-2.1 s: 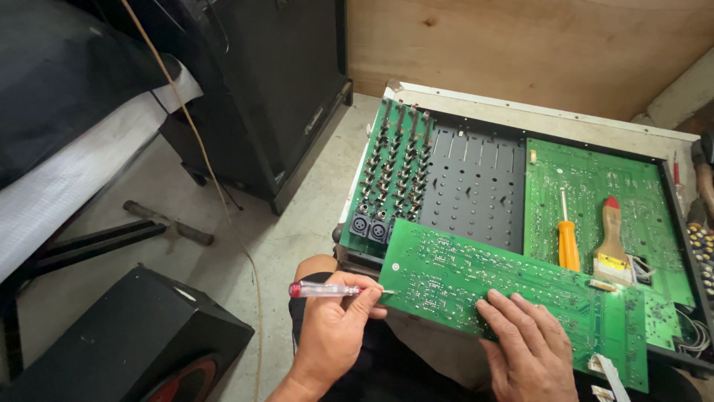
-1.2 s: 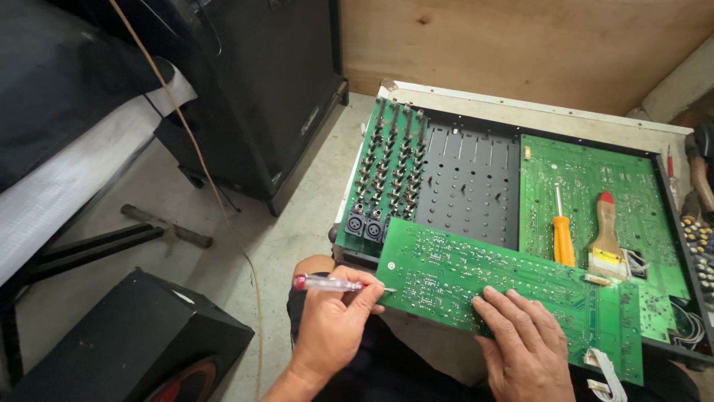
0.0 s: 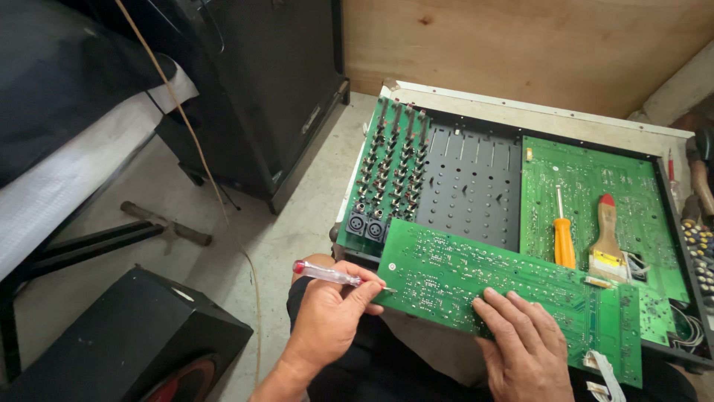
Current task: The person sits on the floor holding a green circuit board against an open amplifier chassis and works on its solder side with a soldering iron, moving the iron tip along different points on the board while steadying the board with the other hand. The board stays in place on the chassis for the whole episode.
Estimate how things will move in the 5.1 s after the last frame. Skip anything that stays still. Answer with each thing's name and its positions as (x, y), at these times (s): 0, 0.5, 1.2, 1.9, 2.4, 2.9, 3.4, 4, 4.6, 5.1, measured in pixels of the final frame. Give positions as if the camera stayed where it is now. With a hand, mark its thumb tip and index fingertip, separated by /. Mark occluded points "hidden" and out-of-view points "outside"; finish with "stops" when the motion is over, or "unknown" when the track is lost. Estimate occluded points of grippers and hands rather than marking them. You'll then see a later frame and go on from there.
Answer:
clear tester screwdriver with red cap: (336, 276) (323, 280) (350, 310) (358, 318) (335, 302) (323, 296) (355, 302) (344, 290) (346, 297) (351, 302)
left hand: (375, 283)/(376, 284) (363, 277)/(368, 280) (386, 299)/(376, 295) (388, 295)/(376, 288) (377, 296)/(374, 294) (370, 288)/(368, 285) (393, 289)/(383, 281) (383, 280)/(379, 279) stops

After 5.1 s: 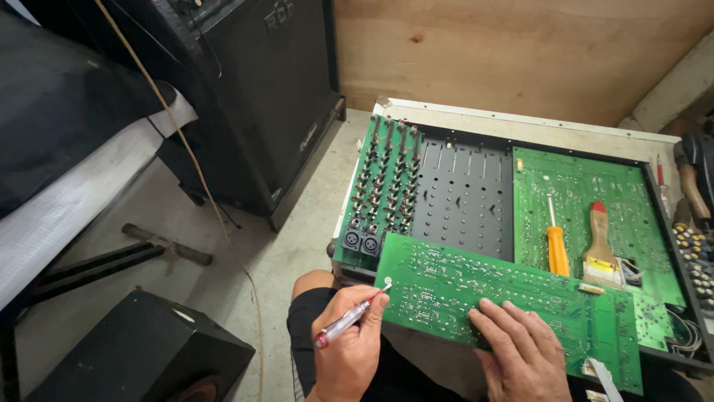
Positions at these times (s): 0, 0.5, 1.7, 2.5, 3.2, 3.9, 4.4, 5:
clear tester screwdriver with red cap: (350, 317) (356, 310) (345, 314) (339, 302) (328, 279) (336, 278) (336, 275) (333, 274)
left hand: (384, 295)/(375, 293) (388, 293)/(379, 289) (381, 294)/(373, 293) (376, 289)/(371, 287) (371, 278)/(370, 280) stops

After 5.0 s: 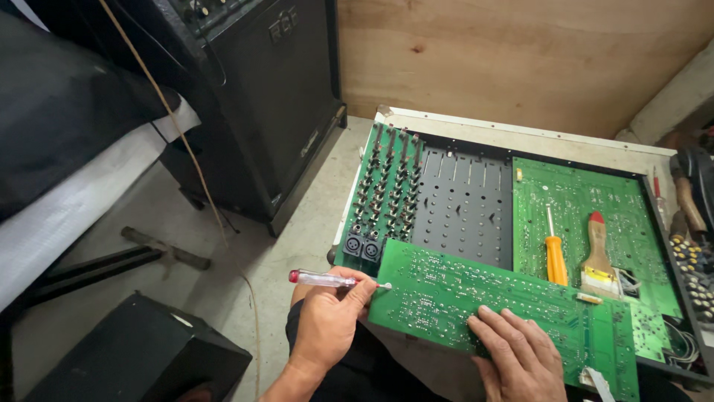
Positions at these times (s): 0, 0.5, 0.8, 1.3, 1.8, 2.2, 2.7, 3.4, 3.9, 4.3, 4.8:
clear tester screwdriver with red cap: (332, 280) (330, 281) (337, 284) (337, 291) (335, 292) (326, 299) (328, 315) (336, 312) (331, 306) (339, 300) (333, 301)
left hand: (372, 283)/(371, 286) (373, 283)/(371, 284) (377, 286)/(375, 287) (378, 294)/(374, 294) (376, 291)/(372, 292) (369, 298)/(369, 302) (370, 310)/(372, 310) (380, 303)/(378, 300) (374, 292)/(369, 291) stops

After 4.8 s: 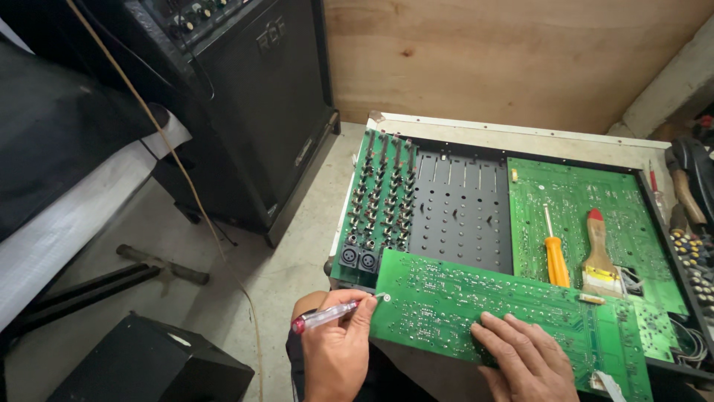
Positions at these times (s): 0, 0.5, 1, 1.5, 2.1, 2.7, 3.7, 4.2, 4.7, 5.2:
clear tester screwdriver with red cap: (332, 313) (337, 304) (340, 298) (343, 293) (342, 297) (345, 299) (350, 272) (352, 283) (358, 279) (338, 262)
left hand: (372, 298)/(367, 301) (375, 293)/(372, 295) (379, 288)/(375, 289) (381, 284)/(374, 284) (378, 287)/(371, 287) (385, 290)/(380, 289) (385, 264)/(376, 263) (385, 269)/(377, 268) (390, 268)/(382, 269) (376, 256)/(372, 260)
right hand: (485, 368)/(481, 328) (484, 365)/(480, 327) (481, 365)/(479, 327) (482, 364)/(479, 325) (480, 363)/(477, 326) (479, 367)/(474, 326) (473, 362)/(474, 325) stops

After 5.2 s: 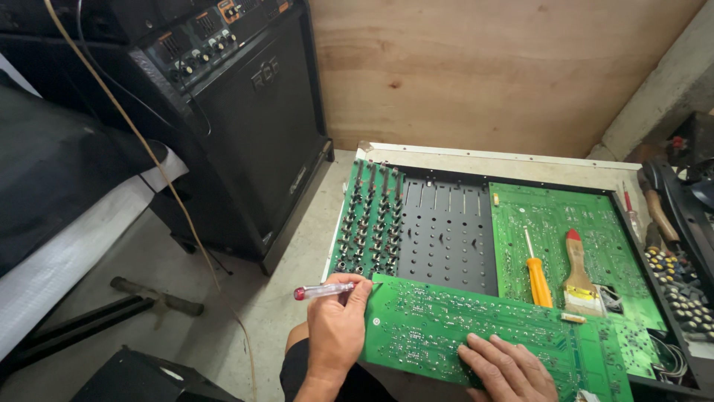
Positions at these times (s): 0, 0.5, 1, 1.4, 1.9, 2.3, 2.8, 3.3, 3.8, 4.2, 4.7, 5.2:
clear tester screwdriver with red cap: (331, 289) (337, 286) (332, 278) (333, 278) (340, 279) (333, 282) (329, 300) (329, 347) (355, 340) (357, 335) (367, 342) (360, 337)
left hand: (368, 282)/(364, 285) (369, 279)/(364, 281) (367, 273)/(361, 274) (368, 272)/(362, 275) (372, 276)/(367, 274) (369, 280)/(363, 279) (367, 284)/(360, 275) (371, 335)/(369, 328) (390, 322)/(378, 316) stops
right hand: (467, 383)/(468, 347) (468, 385)/(468, 348) (467, 383)/(466, 347) (467, 383)/(467, 347) (465, 386)/(466, 348) (467, 387)/(467, 348) (473, 392)/(466, 350) (481, 393)/(472, 351) (479, 392)/(471, 350) (473, 390)/(466, 349) (468, 390)/(461, 347) (464, 392)/(458, 347)

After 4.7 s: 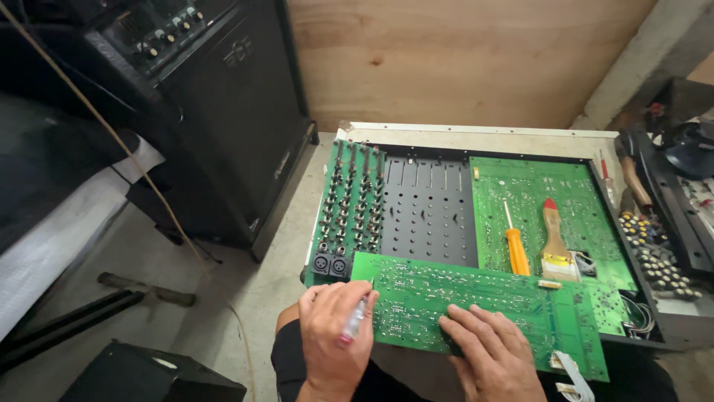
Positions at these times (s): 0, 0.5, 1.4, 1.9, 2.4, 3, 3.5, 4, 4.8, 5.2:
clear tester screwdriver with red cap: (355, 319) (348, 315) (357, 319) (340, 307) (348, 307) (340, 299) (341, 298) (351, 299) (365, 306) (340, 293)
left hand: (377, 296)/(367, 289) (376, 297)/(365, 290) (373, 290)/(362, 280) (370, 289)/(362, 281) (375, 288)/(364, 280) (369, 283)/(361, 277) (372, 280)/(364, 275) (376, 282)/(367, 275) (378, 283)/(372, 273) (370, 275)/(362, 268)

